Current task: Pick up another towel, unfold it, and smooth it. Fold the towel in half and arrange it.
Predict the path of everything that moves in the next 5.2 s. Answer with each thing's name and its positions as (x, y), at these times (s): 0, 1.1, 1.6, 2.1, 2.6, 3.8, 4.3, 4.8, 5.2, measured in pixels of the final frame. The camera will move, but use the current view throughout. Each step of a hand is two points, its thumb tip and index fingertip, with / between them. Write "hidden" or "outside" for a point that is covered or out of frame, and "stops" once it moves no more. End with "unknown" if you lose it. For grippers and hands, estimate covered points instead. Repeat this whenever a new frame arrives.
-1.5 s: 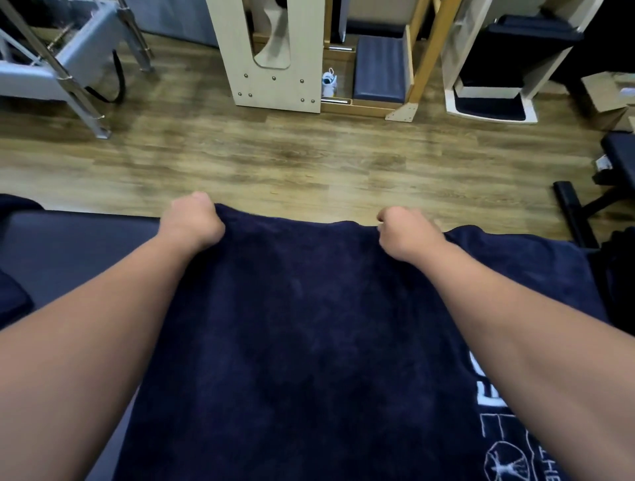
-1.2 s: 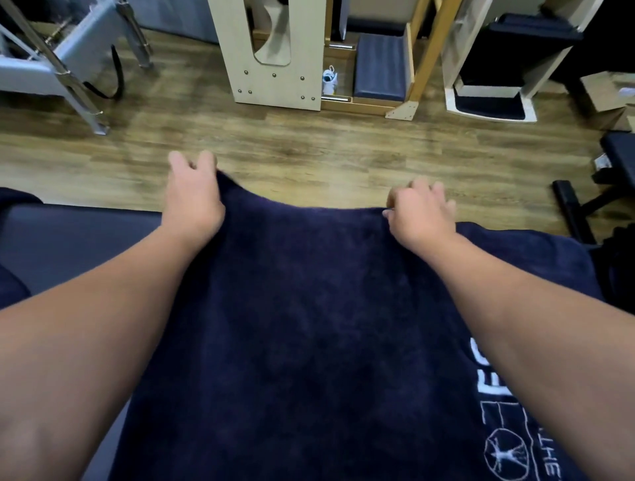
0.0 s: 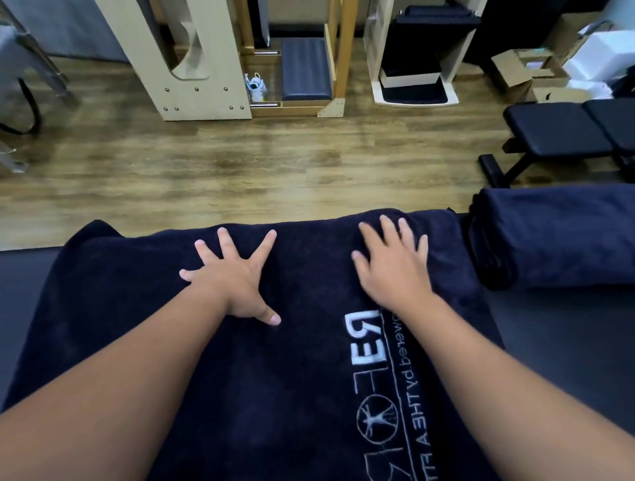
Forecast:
navy towel with white logo: (278, 367) (320, 375) (369, 439) (373, 426) (373, 435) (221, 454) (175, 465) outside outside
left hand: (282, 320)/(272, 228) (420, 470)/(489, 390) (503, 473)/(559, 439) (527, 446)/(539, 449) (535, 456)/(551, 463) (212, 407)/(237, 377) outside/(16, 434) outside outside
right hand: (357, 253)/(364, 226) outside outside outside outside outside outside outside outside

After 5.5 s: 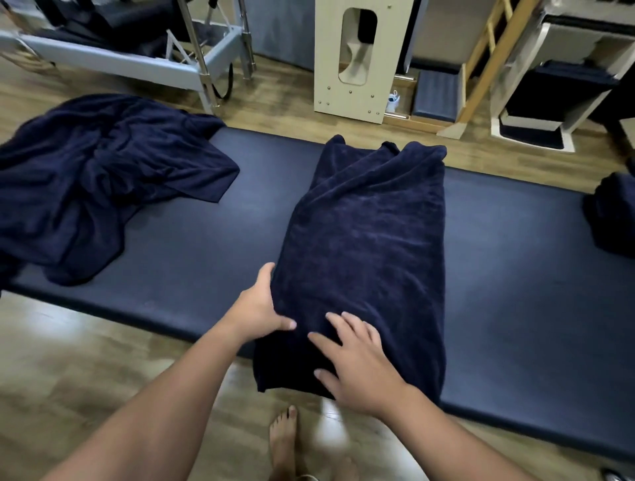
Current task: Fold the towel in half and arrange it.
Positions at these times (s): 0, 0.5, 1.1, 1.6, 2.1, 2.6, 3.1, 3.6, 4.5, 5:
navy towel with white logo: (362, 258) (360, 265) (362, 265) (362, 232) (372, 216) (371, 204) (372, 205) (369, 202) (369, 216) (370, 217)
left hand: (294, 321)/(280, 265) (258, 366)/(274, 294) (289, 306)/(299, 295) (337, 183)/(333, 187) (386, 156)/(392, 150) (347, 129)/(353, 121) (362, 118)/(360, 118) (342, 123)/(335, 116) (352, 136)/(355, 136) (352, 182)/(355, 176)
right hand: (319, 374)/(312, 335) (321, 395)/(305, 363) (366, 318)/(369, 296) (379, 225)/(390, 201) (384, 203)/(404, 182) (401, 167)/(411, 167) (420, 152)/(410, 153) (421, 152)/(418, 153) (420, 148)/(424, 149) (406, 189)/(407, 177)

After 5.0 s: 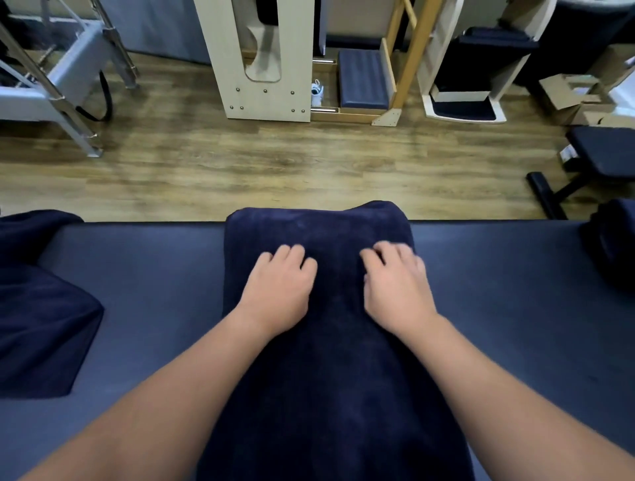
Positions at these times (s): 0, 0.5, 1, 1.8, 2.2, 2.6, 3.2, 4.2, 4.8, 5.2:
navy towel with white logo: (332, 342) (335, 423) outside outside (344, 430) (329, 321) (323, 282) (357, 418) (368, 446) (339, 414)
left hand: (292, 287)/(295, 277) outside/(310, 418) outside outside (251, 435)/(259, 405) (257, 245)/(265, 231) (263, 308)/(253, 281) outside outside/(322, 406) (303, 358)/(252, 311)
right hand: (374, 282)/(370, 258) outside/(386, 430) outside outside (478, 454)/(486, 449) (436, 260)/(437, 247) (385, 281)/(392, 253) (471, 467)/(475, 413) (401, 468)/(399, 402) (317, 345)/(340, 289)

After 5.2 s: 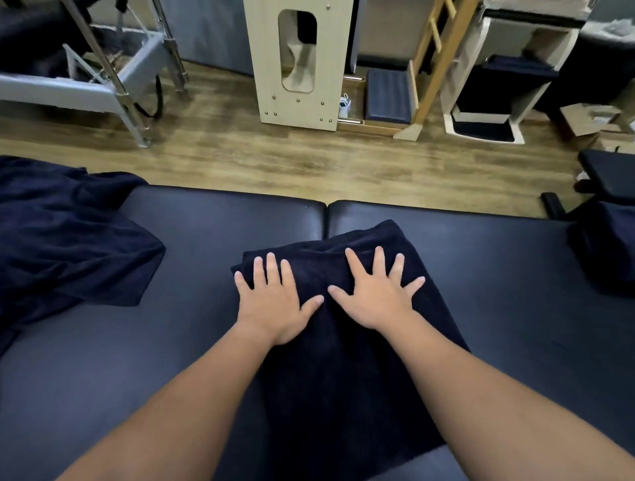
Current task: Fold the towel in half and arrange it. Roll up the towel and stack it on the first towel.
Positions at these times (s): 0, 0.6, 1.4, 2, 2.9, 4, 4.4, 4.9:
navy towel with white logo: (342, 342) (342, 332) (358, 342) (369, 378) (384, 376) (413, 332) (408, 301) (400, 300)
left hand: (318, 293)/(280, 258) (333, 268)/(347, 246) (352, 276)/(330, 246) (362, 328)/(357, 283) (391, 387)/(389, 341) (340, 298)/(360, 286) (392, 305)/(391, 278) (338, 268)/(342, 257)
right hand: (330, 286)/(351, 248) (342, 276)/(352, 248) (446, 326)/(442, 306) (408, 326)/(418, 296) (424, 399)/(449, 356) (526, 356)/(517, 326) (479, 279)/(495, 278) (465, 291)/(478, 277)

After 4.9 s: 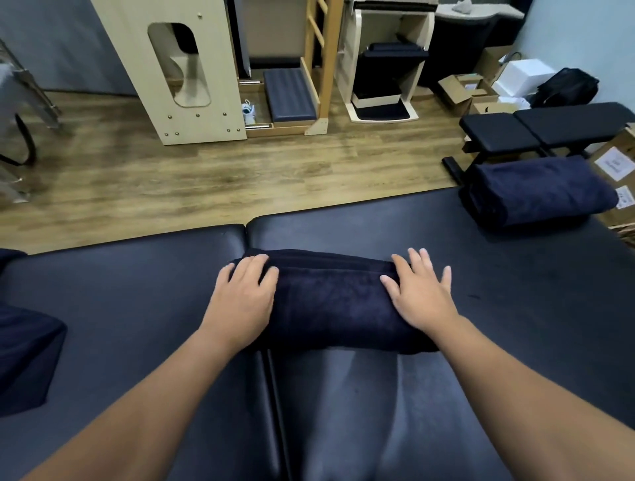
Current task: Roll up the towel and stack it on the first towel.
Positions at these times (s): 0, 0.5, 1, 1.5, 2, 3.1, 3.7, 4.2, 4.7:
navy towel with white logo: (332, 303) (345, 301) (333, 300) (337, 310) (342, 305) (604, 283) outside outside outside
left hand: (265, 291)/(267, 278) (272, 253)/(272, 254) (263, 316)/(249, 320) (246, 334)/(243, 340) (292, 304)/(274, 277) (535, 298)/(493, 267) (588, 260)/(551, 234) (578, 281)/(543, 272) (561, 466)/outside
right hand: (386, 276)/(395, 259) (420, 276)/(418, 271) (410, 278)/(407, 270) (346, 298)/(372, 267) (377, 305)/(396, 287) (571, 290)/(593, 265) (618, 250)/outside (603, 268)/(610, 244) (586, 436)/(566, 410)

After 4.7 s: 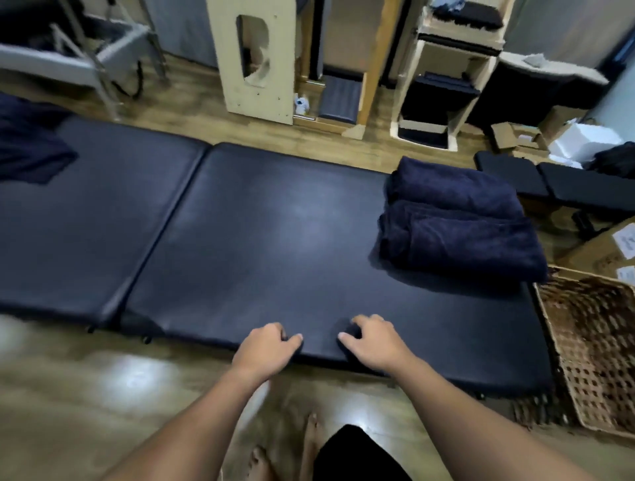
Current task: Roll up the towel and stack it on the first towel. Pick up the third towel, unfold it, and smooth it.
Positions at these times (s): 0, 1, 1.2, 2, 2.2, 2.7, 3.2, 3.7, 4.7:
navy plush towel: (25, 139) (25, 139) (25, 139) (25, 139) (25, 139) outside outside outside (41, 171)
left hand: (301, 333)/(283, 349) outside outside outside outside outside outside outside (115, 158)/(127, 154)
right hand: (340, 333)/(352, 328) (94, 468)/(120, 436) (12, 449)/(53, 413) outside outside outside outside (46, 179)/(39, 176) (77, 227)/(128, 227)

